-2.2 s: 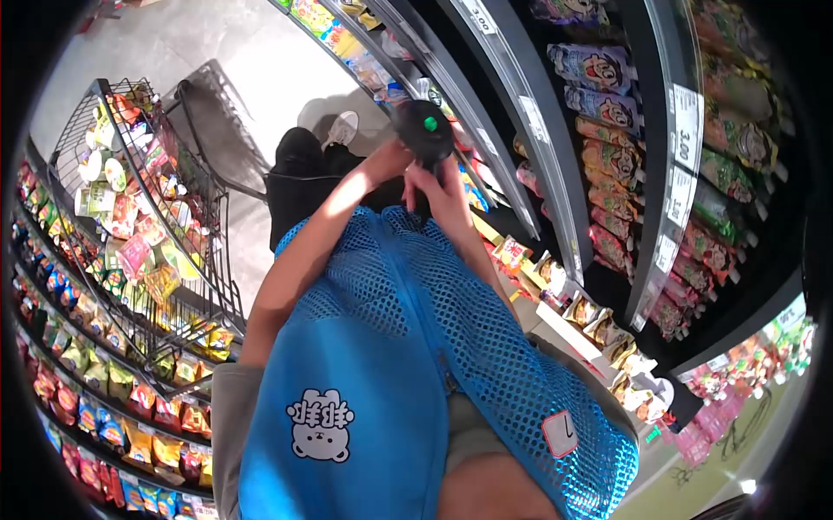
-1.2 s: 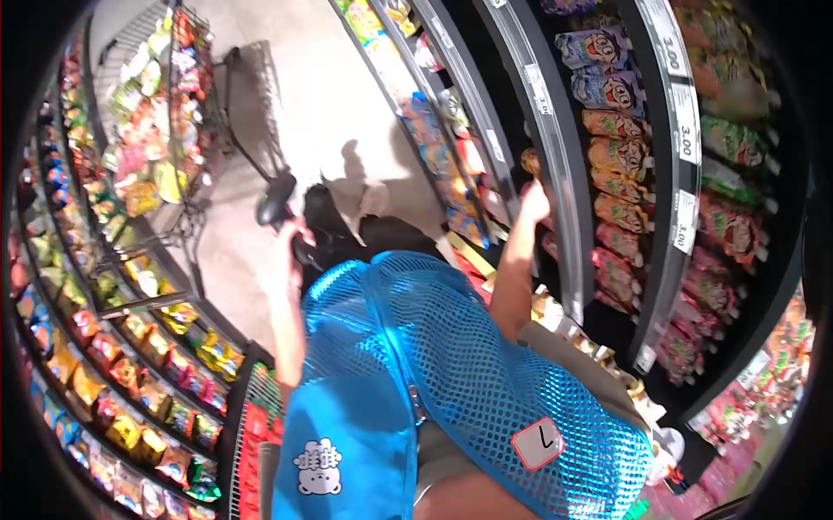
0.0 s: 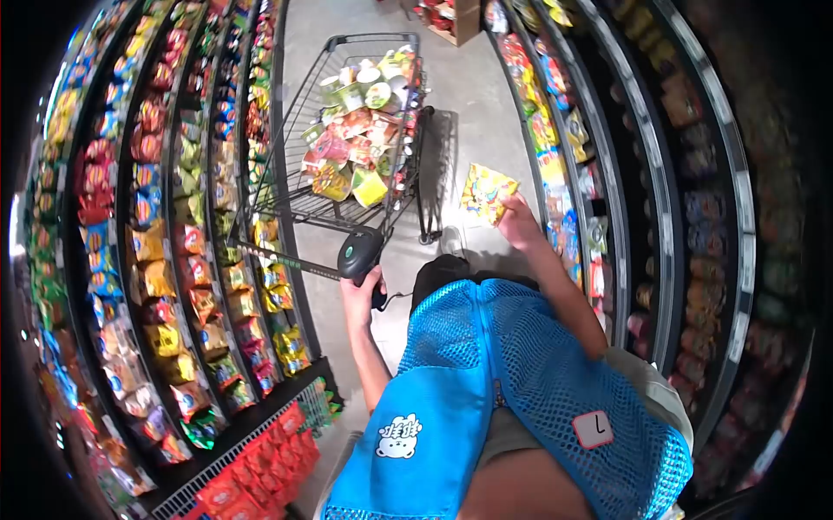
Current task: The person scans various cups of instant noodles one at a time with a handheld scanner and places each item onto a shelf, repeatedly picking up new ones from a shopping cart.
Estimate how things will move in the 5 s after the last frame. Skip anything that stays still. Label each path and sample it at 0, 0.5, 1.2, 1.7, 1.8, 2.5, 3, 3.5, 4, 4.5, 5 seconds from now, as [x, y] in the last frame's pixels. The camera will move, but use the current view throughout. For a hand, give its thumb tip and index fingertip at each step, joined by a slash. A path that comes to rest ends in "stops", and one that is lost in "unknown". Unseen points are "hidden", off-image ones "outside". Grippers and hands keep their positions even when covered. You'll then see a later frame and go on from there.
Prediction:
black handheld barcode scanner: [361, 255] [317, 210] [341, 117] [329, 158] [331, 160] [485, 120] [541, 165] [537, 167] [515, 142] [472, 123] [345, 145]
yellow noodle cup: [488, 192] [412, 132] [391, 85] [355, 135] [351, 149] [358, 157] stops
yellow noodle cup: hidden hidden hidden hidden hidden hidden hidden hidden [632, 299] [577, 187] [410, 103]
left hand: [379, 266]/[379, 265] [327, 223]/[334, 218] [356, 115]/[361, 123] [342, 157]/[346, 163] [343, 159]/[346, 165] [492, 131]/[487, 136] [546, 180]/[540, 180] [540, 181]/[534, 182] [519, 156]/[515, 157] [476, 137]/[474, 142] [357, 154]/[357, 154]
right hand: [503, 196]/[489, 181] [424, 104]/[390, 117] [392, 56]/[376, 73] [349, 134]/[356, 128] [356, 143]/[359, 140] [628, 266]/[632, 280] [634, 280]/[633, 289] [629, 290]/[622, 293] [646, 283]/[638, 280] [582, 186]/[593, 176] [411, 110]/[387, 70]

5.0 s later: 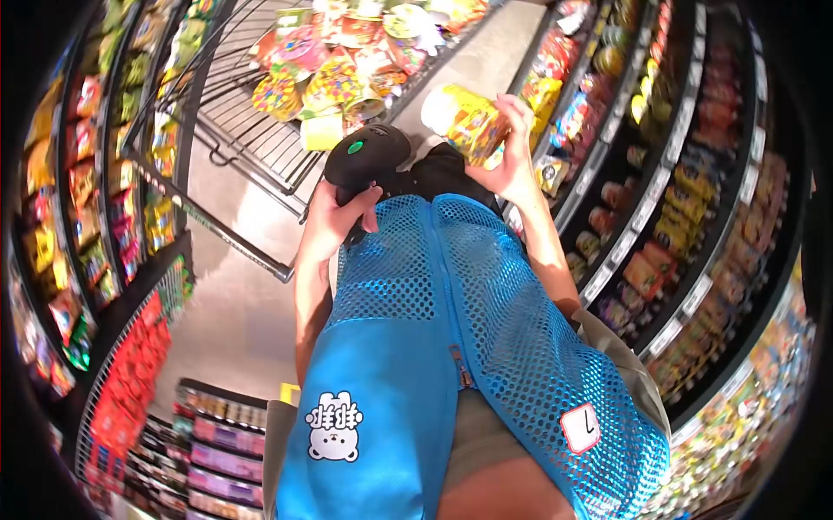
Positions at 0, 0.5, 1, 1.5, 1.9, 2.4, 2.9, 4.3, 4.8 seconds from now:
black handheld barcode scanner: [366, 159] [354, 141] [365, 147] [452, 187] [459, 266] [427, 310] [370, 313] [447, 307] [386, 287]
yellow noodle cup: [466, 121] [423, 89] [414, 56] [423, 60] stops
pink noodle cup: hidden hidden hidden [505, 351] [498, 353] [490, 355] [493, 350] [558, 323] [465, 317]
left hand: [379, 191]/[376, 186] [375, 167]/[372, 164] [387, 164]/[381, 163] [451, 207]/[445, 207] [459, 282]/[452, 280] [425, 323]/[420, 320] [370, 327]/[364, 324] [457, 322]/[452, 319] [401, 306]/[399, 303]
right hand: [471, 157]/[498, 102] [454, 105]/[425, 58] [437, 78]/[427, 43] [500, 269]/[505, 273] [503, 322]/[499, 328] [475, 350]/[480, 357] [495, 343]/[497, 340] [514, 291]/[541, 258] [461, 268]/[470, 222]

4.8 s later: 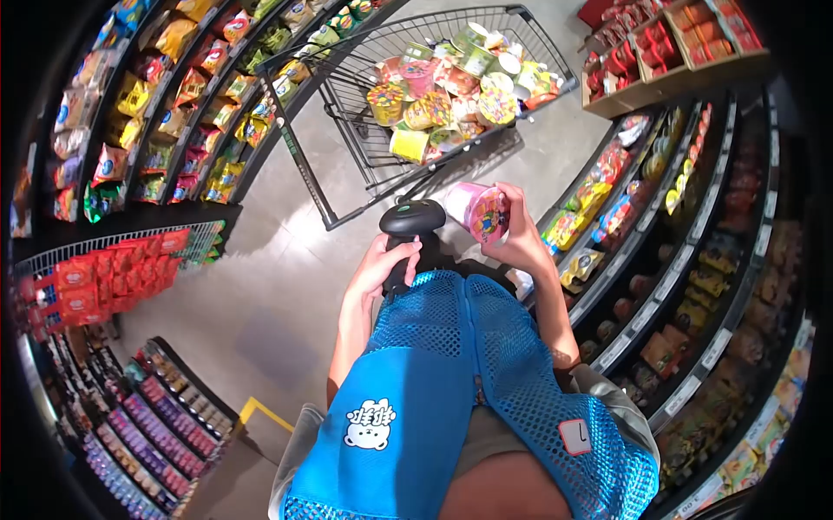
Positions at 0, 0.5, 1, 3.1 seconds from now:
black handheld barcode scanner: [411, 221] [337, 185] [337, 184] [363, 306]
pink noodle cup: [479, 211] [349, 160] [359, 116] hidden
left hand: [417, 244]/[416, 248] [344, 198]/[347, 212] [347, 195]/[350, 205] [358, 321]/[354, 319]
right hand: [483, 242]/[501, 185] [419, 191]/[418, 132] [401, 135]/[413, 91] [456, 425]/[456, 431]

